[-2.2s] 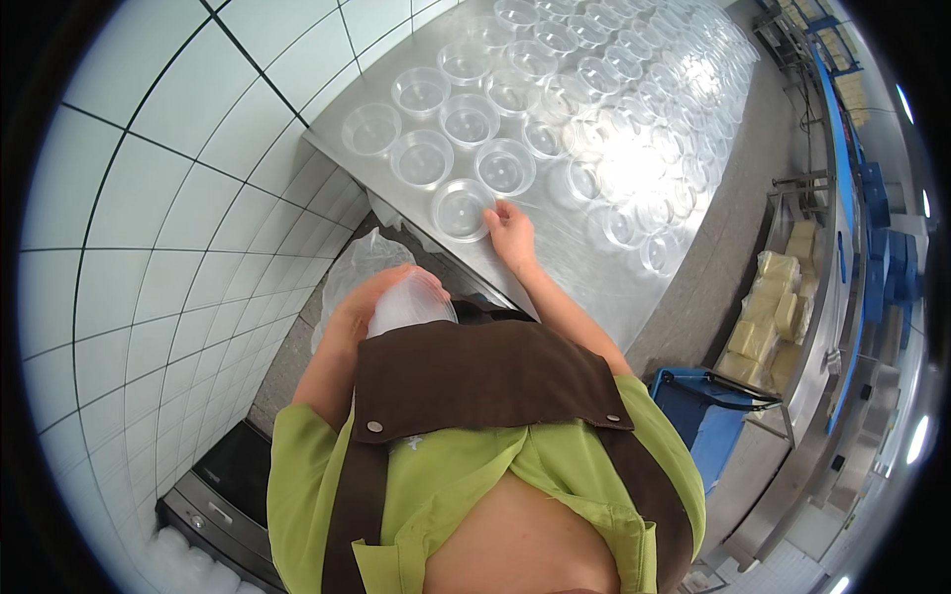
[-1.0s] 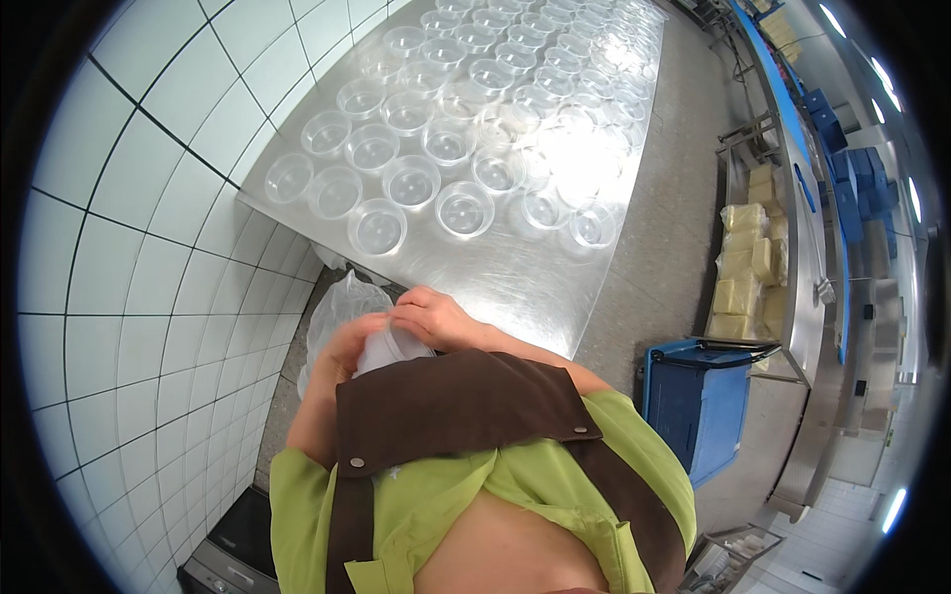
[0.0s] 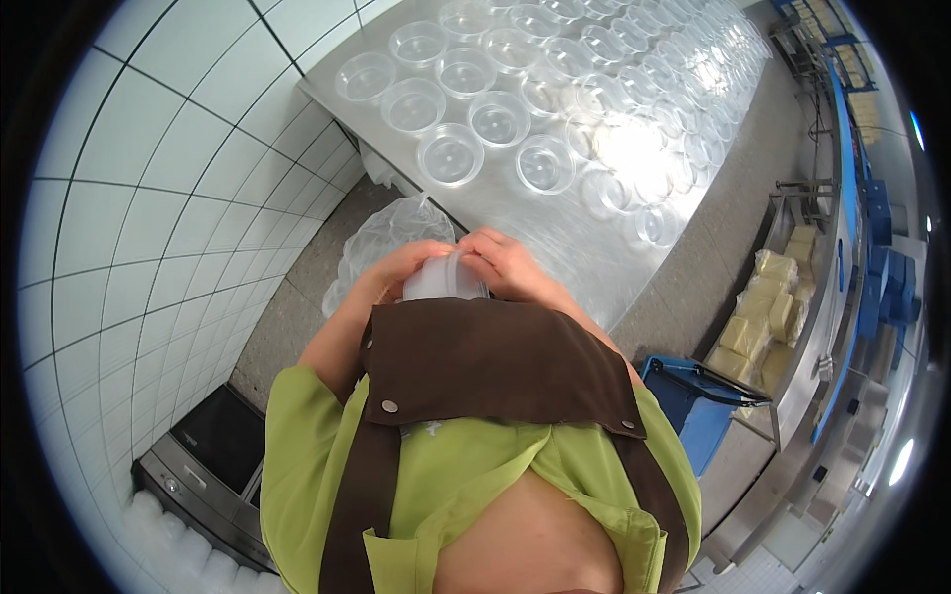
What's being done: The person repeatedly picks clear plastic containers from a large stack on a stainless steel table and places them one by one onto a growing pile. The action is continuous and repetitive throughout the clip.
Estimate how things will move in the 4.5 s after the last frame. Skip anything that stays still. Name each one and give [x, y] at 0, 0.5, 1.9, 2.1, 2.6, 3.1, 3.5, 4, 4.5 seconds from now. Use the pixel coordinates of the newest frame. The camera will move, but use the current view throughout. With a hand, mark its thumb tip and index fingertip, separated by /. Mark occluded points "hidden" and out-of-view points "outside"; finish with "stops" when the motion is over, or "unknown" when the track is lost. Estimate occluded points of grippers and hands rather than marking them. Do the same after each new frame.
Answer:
clear plastic container: hidden [503, 218] [496, 197] stops
clear plastic container: hidden hidden hidden hidden [532, 265] [540, 245] stops
clear plastic container: hidden hidden hidden hidden hidden hidden hidden [620, 263] [640, 268]
stack of clear plastic containers: [443, 279] [422, 273] [497, 331] [495, 339] [485, 339] [489, 347] [525, 354] [579, 392] [572, 379]
clear plastic bag: [386, 239] [366, 233] [460, 288] [453, 296] [429, 300] [446, 298] [485, 308] [542, 379] [523, 366]
left hand: [446, 249]/[465, 256] [424, 245]/[449, 251] [502, 306]/[516, 299] [499, 312]/[508, 306] [490, 317]/[508, 314] [504, 324]/[518, 317] [541, 331]/[552, 327] [580, 370]/[590, 368] [570, 355]/[577, 351]
right hand: [467, 264]/[462, 252] [520, 218]/[523, 210] [511, 317]/[510, 300] [513, 325]/[509, 310] [556, 260]/[560, 255] [510, 329]/[507, 312] [544, 335]/[541, 321] [626, 265]/[623, 260] [586, 359]/[584, 348]

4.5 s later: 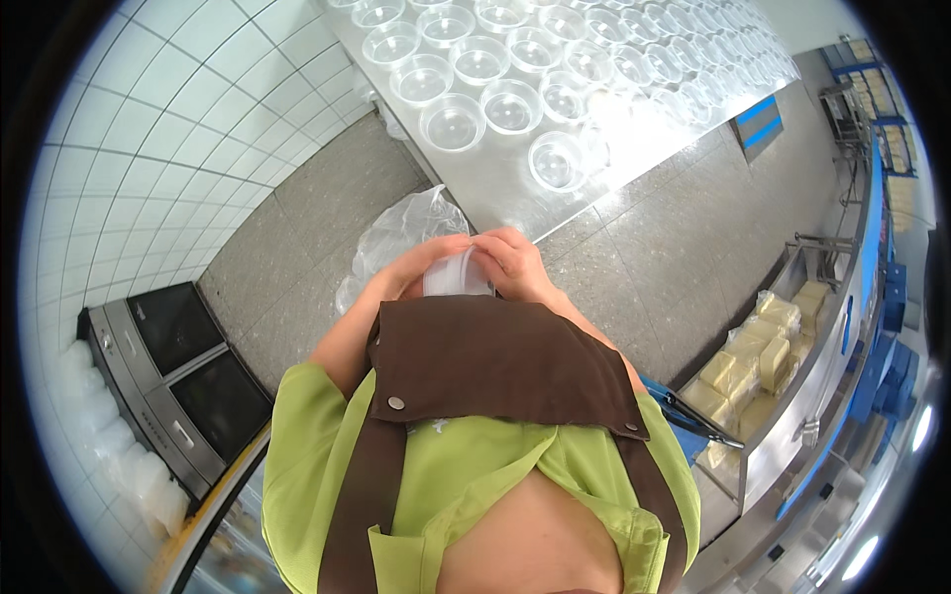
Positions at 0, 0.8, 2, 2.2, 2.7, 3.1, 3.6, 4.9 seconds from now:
clear plastic container: hidden hidden [424, 67] [421, 24] outside outside stops
stack of clear plastic containers: [455, 275] [411, 255] [301, 209] [274, 194] [255, 77] [289, 31] [269, 34] [286, 98]
clear plastic bag: [398, 238] [371, 210] [259, 203] [238, 189] [224, 72] [261, 20] [249, 19] [293, 80]
left hand: [455, 241]/[471, 246] [404, 232]/[438, 234] [283, 202]/[320, 193] [262, 179]/[292, 173] [234, 61]/[273, 55] [285, 9]/[314, 14] [272, 9]/[297, 19] [300, 87]/[312, 93]
right hand: [477, 255]/[475, 238] [432, 246]/[426, 225] [433, 70]/[430, 78] [434, 31]/[432, 37] outside outside outside [282, 69]/[286, 59]

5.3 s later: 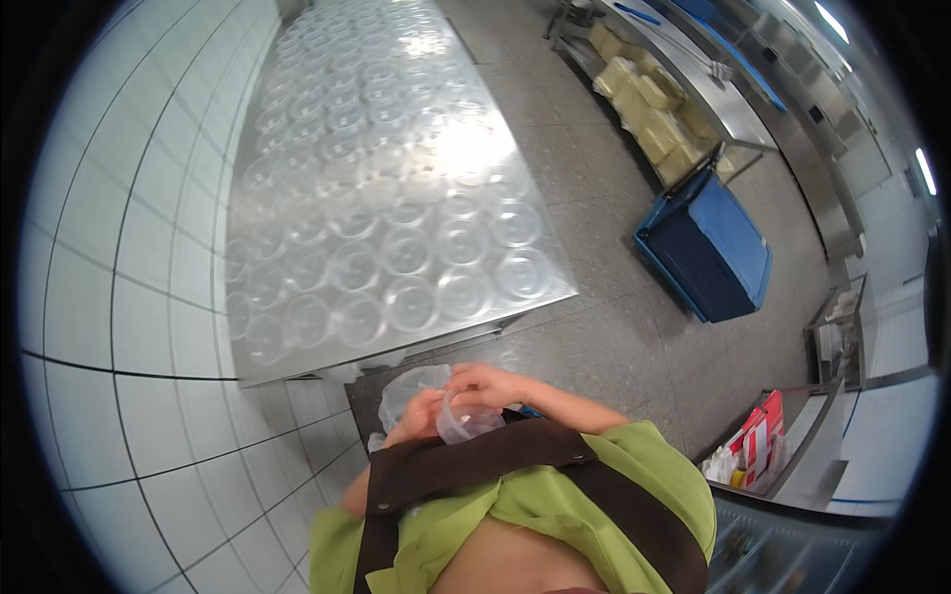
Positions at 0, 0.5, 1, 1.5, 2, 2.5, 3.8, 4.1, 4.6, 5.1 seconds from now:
clear plastic container: hidden hidden hidden [608, 104] [504, 104] [487, 103] [483, 107] [483, 107] hidden hidden
stack of clear plastic containers: [467, 420] [670, 360] [688, 230] [578, 153] [515, 162] [499, 160] [496, 158] [496, 158] hidden hidden
clear plastic bag: [407, 394] [615, 325] [621, 214] [551, 199] [560, 176] [538, 165] [539, 131] [550, 106] [553, 45] [551, 25]
left hand: [443, 391]/[483, 392] [670, 341]/[675, 358] [675, 231]/[679, 238] [582, 172]/[579, 173] [524, 176]/[536, 175] [509, 174]/[519, 173] [527, 134]/[529, 132] [522, 92]/[526, 90] [551, 50]/[542, 46] [549, 29]/[546, 27]
right hand: [460, 404]/[450, 397] [659, 356]/[658, 342] [686, 230]/[680, 219] [605, 114]/[603, 112] [512, 111]/[501, 109] [495, 108]/[485, 108] [534, 112]/[509, 125] [557, 117]/[550, 125] [550, 40]/[543, 41] [549, 18]/[543, 20]

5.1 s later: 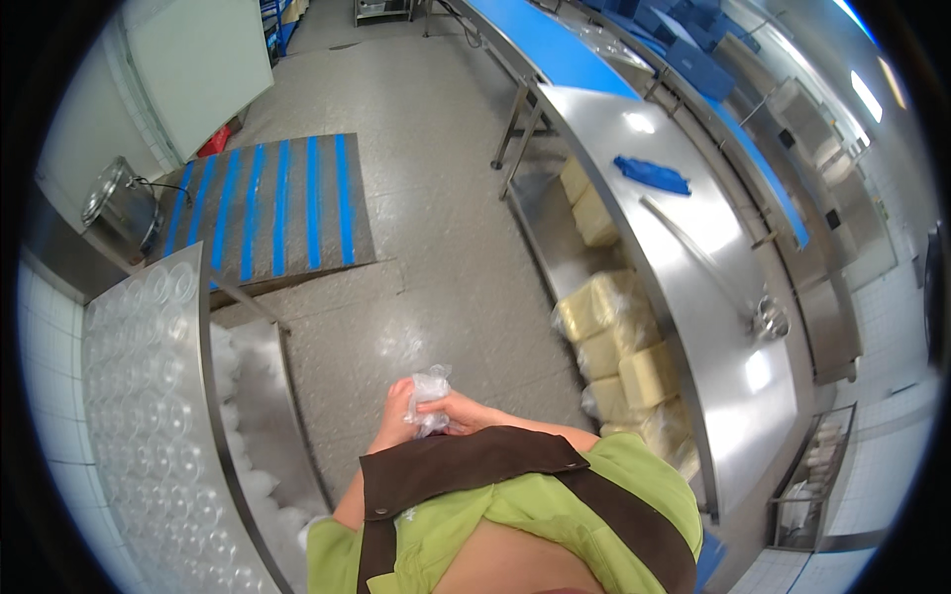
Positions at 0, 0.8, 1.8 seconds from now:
clear plastic bag: [429, 398] [595, 132] [619, 107]
left hand: [426, 405]/[423, 385] [340, 307]/[343, 309] [331, 161]/[332, 166]
right hand: [417, 405]/[407, 394] [597, 131]/[593, 131] [629, 174]/[635, 181]

